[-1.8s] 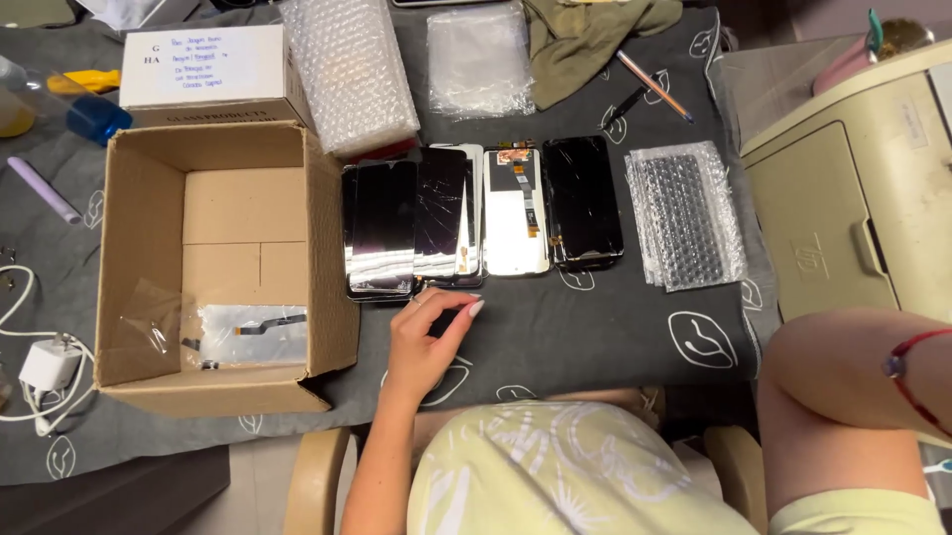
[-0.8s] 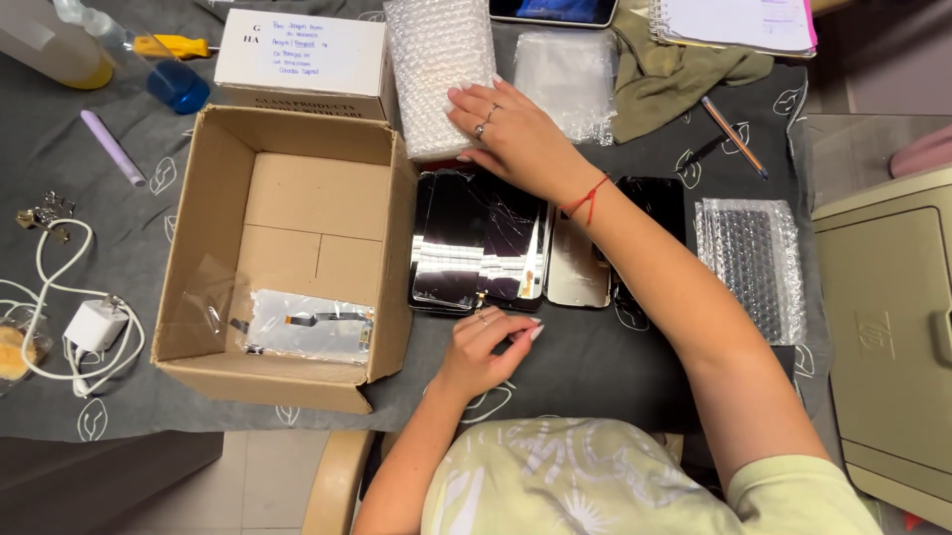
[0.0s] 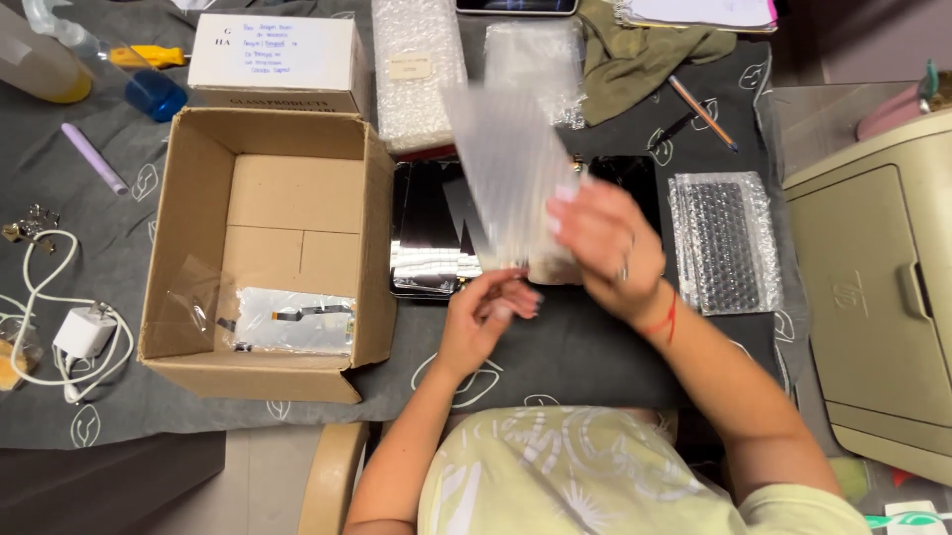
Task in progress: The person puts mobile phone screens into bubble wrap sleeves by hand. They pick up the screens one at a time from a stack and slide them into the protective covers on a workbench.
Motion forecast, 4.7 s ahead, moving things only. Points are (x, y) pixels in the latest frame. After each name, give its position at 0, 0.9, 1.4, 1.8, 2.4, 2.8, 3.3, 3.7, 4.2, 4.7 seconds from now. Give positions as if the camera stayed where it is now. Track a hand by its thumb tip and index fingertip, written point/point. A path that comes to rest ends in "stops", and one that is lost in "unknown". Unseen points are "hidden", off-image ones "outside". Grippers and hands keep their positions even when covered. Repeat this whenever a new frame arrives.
clear bubble wrap sleeve: (509, 171) (553, 267) (557, 297) (600, 311) (591, 324) (595, 331) (571, 367) (560, 392) stops
silver-backed phone screen with flex cable: (560, 222) (560, 222) (560, 222) (560, 222) (560, 222) (560, 222) (560, 222) (559, 234) (557, 246) (557, 251)
left hand: (500, 304)/(525, 281) (529, 260)/(576, 217) (471, 255)/(584, 227) (571, 314)/(585, 273) (563, 318)/(577, 318) (568, 326)/(567, 326) (540, 370)/(563, 346) (520, 401)/(562, 371) stops
right hand: (559, 242)/(542, 228) (590, 326)/(598, 297) (618, 311)/(632, 293) (660, 313)/(673, 309) (620, 332)/(621, 323) (609, 331)/(617, 331) (650, 311)/(634, 292) (540, 298)/(536, 275) (550, 298)/(539, 281) (549, 300)/(543, 293)

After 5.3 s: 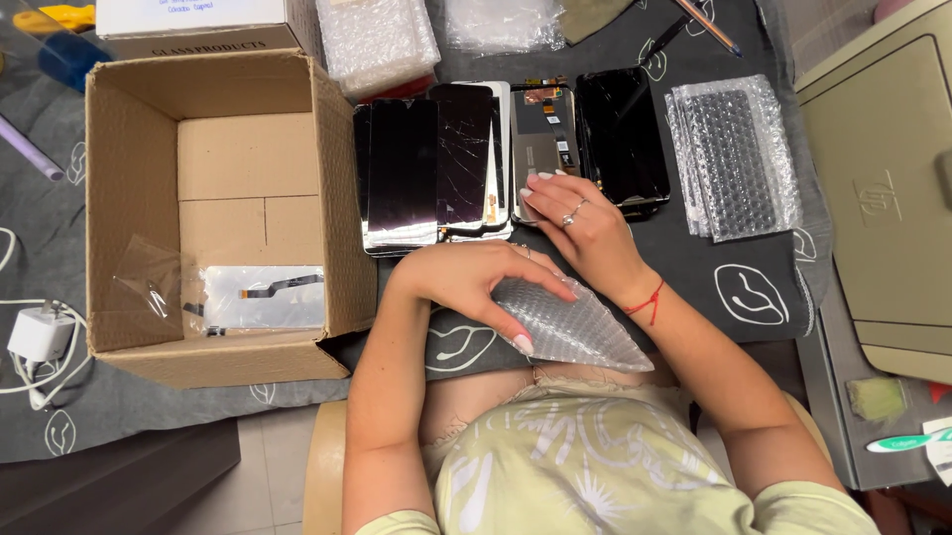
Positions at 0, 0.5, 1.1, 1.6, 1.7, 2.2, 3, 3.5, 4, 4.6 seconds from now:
clear bubble wrap sleeve: (565, 324) (582, 280) (592, 273) (587, 265) (588, 265) (583, 265) (574, 259) (589, 267) (628, 279) (784, 142)
silver-backed phone screen with flex cable: (544, 155) (649, 135) (593, 247) (585, 248) (587, 248) (577, 254) (580, 253) (612, 255) (682, 260) (797, 141)
left hand: (526, 350)/(574, 302) (542, 323)/(576, 253) (558, 287)/(585, 236) (560, 274)/(582, 243) (561, 276)/(583, 243) (562, 277)/(584, 244) (563, 280)/(582, 240) (559, 256)/(578, 251) (571, 240)/(580, 225) (551, 212)/(553, 207)
right hand: (535, 212)/(524, 194) (723, 162)/(726, 149) (685, 229)/(685, 215) (650, 248)/(662, 238) (643, 249)/(654, 242) (635, 261)/(637, 265) (610, 274)/(619, 271) (613, 278)/(618, 243) (681, 270)/(686, 265) (839, 141)/(836, 161)

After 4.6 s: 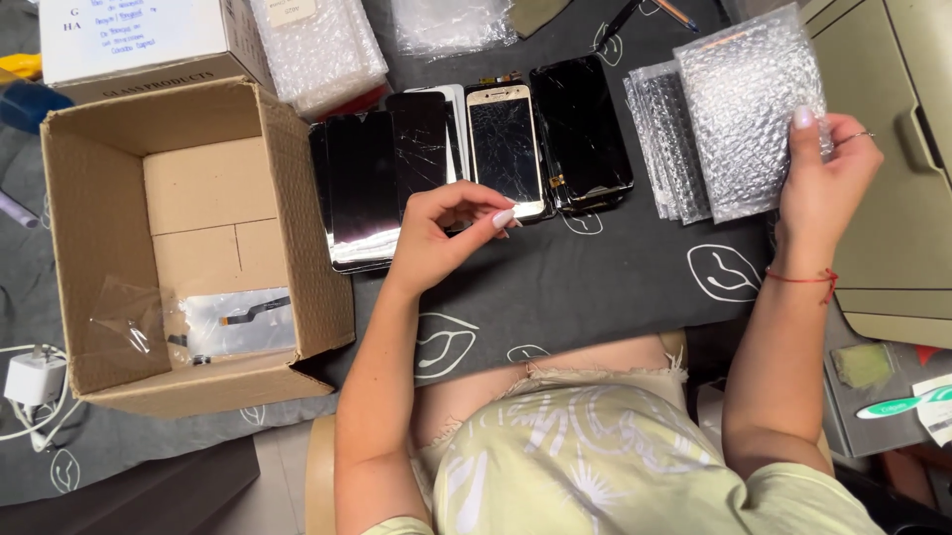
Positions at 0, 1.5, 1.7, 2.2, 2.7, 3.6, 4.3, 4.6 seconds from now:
clear bubble wrap sleeve: (751, 116) (696, 133) stops
bubble wrap sleeve with paper label: (317, 42) (317, 42) (317, 42) (303, 51) (381, 102) (558, 218) (549, 267) (546, 285)
left hand: (506, 216)/(509, 211) (508, 217)/(515, 213) (524, 224)/(522, 224) (513, 212)/(512, 208) (491, 199)/(490, 194) (568, 277)/(526, 178) (554, 315)/(563, 202) (556, 335)/(573, 212)
right hand: (803, 111)/(803, 132) (676, 6)/outside (401, 20)/(435, 14) (321, 72)/(316, 43) outside (610, 214)/(620, 184) (596, 276)/(615, 270) (584, 278)/(598, 284)

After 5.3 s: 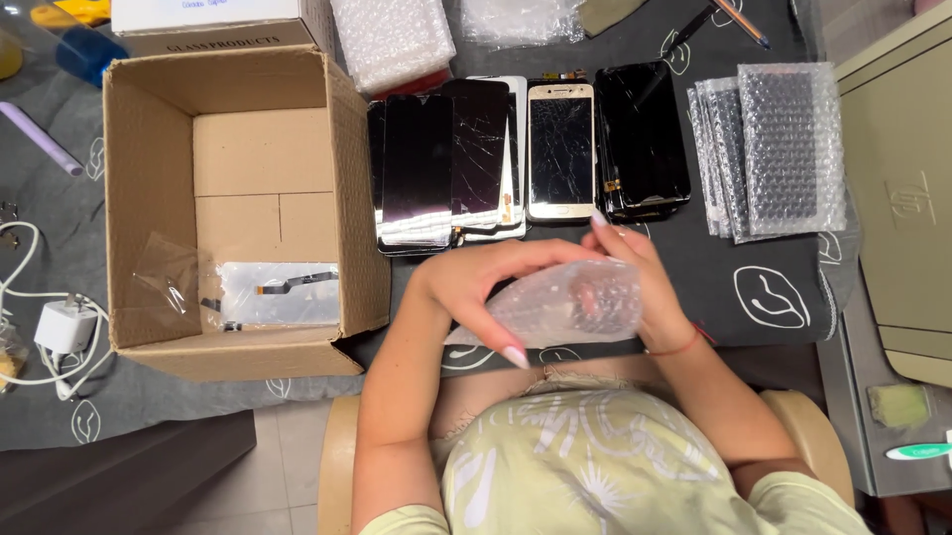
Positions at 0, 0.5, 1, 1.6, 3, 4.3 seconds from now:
bubble wrap sleeve with paper label: (558, 305) (534, 318) (532, 314) (554, 295) (614, 261) (615, 260)
cracked gold-framed phone screen: (561, 152) (561, 144) (566, 165) (623, 198) (751, 240) (619, 260)
left hand: (516, 352)/(601, 258) (470, 361)/(582, 270) (470, 360)/(578, 268) (509, 350)/(598, 235) (617, 316)/(634, 199) (619, 313)/(624, 189)
right hand: (595, 219)/(586, 249) (585, 189)/(555, 237) (581, 214)/(559, 238) (673, 248)/(659, 236) (814, 185)/(779, 173) (642, 254)/(647, 208)

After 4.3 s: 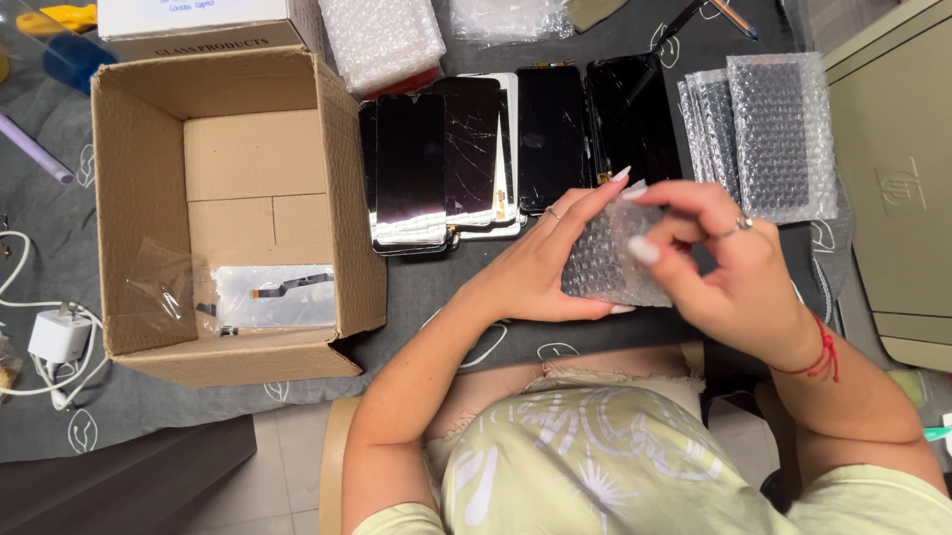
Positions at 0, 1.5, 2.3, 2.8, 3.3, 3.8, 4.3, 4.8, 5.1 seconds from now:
bubble wrap sleeve with paper label: (613, 253) (779, 198) (800, 143) (781, 129) (770, 127) (755, 122) (777, 127) (810, 121) (815, 124)
cracked gold-framed phone screen: (617, 253) (778, 196) (805, 141) (786, 126) (777, 125) (762, 120) (783, 125) (815, 119) (821, 117)
stack of bubble-wrapped screens: (708, 134) (708, 134) (708, 134) (708, 134) (862, 104) (812, 107) (802, 120) (814, 121) (808, 127)
left hand: (618, 306)/(620, 182) (605, 238)/(609, 195) (617, 266)/(633, 227) (732, 288)/(748, 218) (798, 194)/(740, 124) (786, 185)/(707, 126) (811, 203)/(729, 127) (839, 202)/(766, 119) (819, 267)/(781, 173)
right hand: (640, 246)/(643, 200) (837, 231)/(837, 202) (816, 192)/(853, 176) (794, 183)/(836, 148) (775, 158)/(811, 119) (786, 143)/(807, 104) (796, 148)/(822, 111) (821, 140)/(854, 115) (859, 143)/(900, 122)

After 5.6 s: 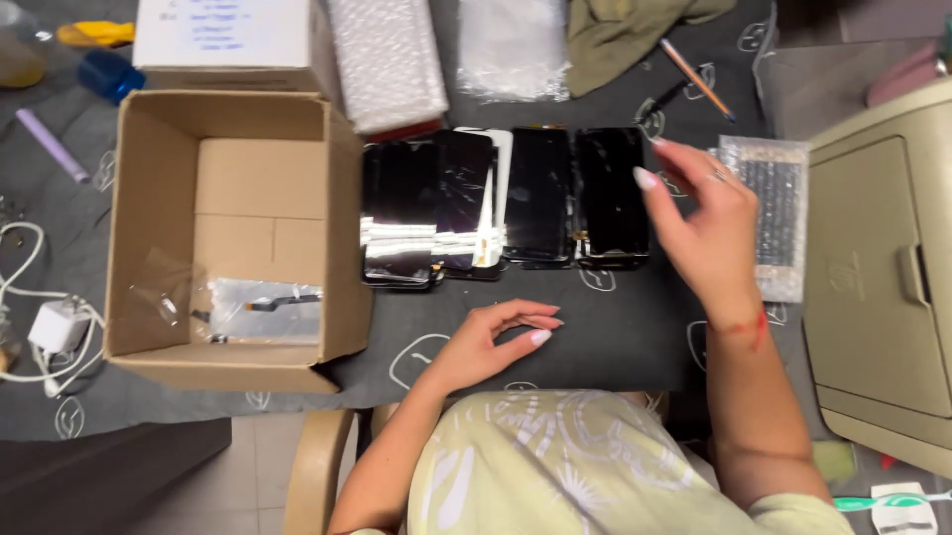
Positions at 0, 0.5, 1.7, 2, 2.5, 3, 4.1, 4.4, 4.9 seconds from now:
clear bubble wrap sleeve: (387, 59) (383, 50) (507, 301) (547, 361) (481, 331) (461, 322) (474, 320) stops
black phone screen: (537, 195) (537, 195) (537, 195) (537, 195) (537, 195) (540, 198) (536, 214) (539, 220) (542, 224)
left hand: (541, 335)/(554, 313) (494, 341)/(519, 317) (529, 403)/(527, 318) (562, 441)/(592, 303) (507, 384)/(475, 275) (498, 362)/(447, 265) (498, 360)/(464, 268) stops
right hand: (647, 175)/(654, 148) (391, 110)/(385, 50) (570, 319)/(573, 312) (583, 355)/(582, 346) (531, 275)/(535, 236) (536, 269)/(531, 240) (561, 275)/(544, 260) (552, 288)/(548, 270) (561, 288)/(577, 292)

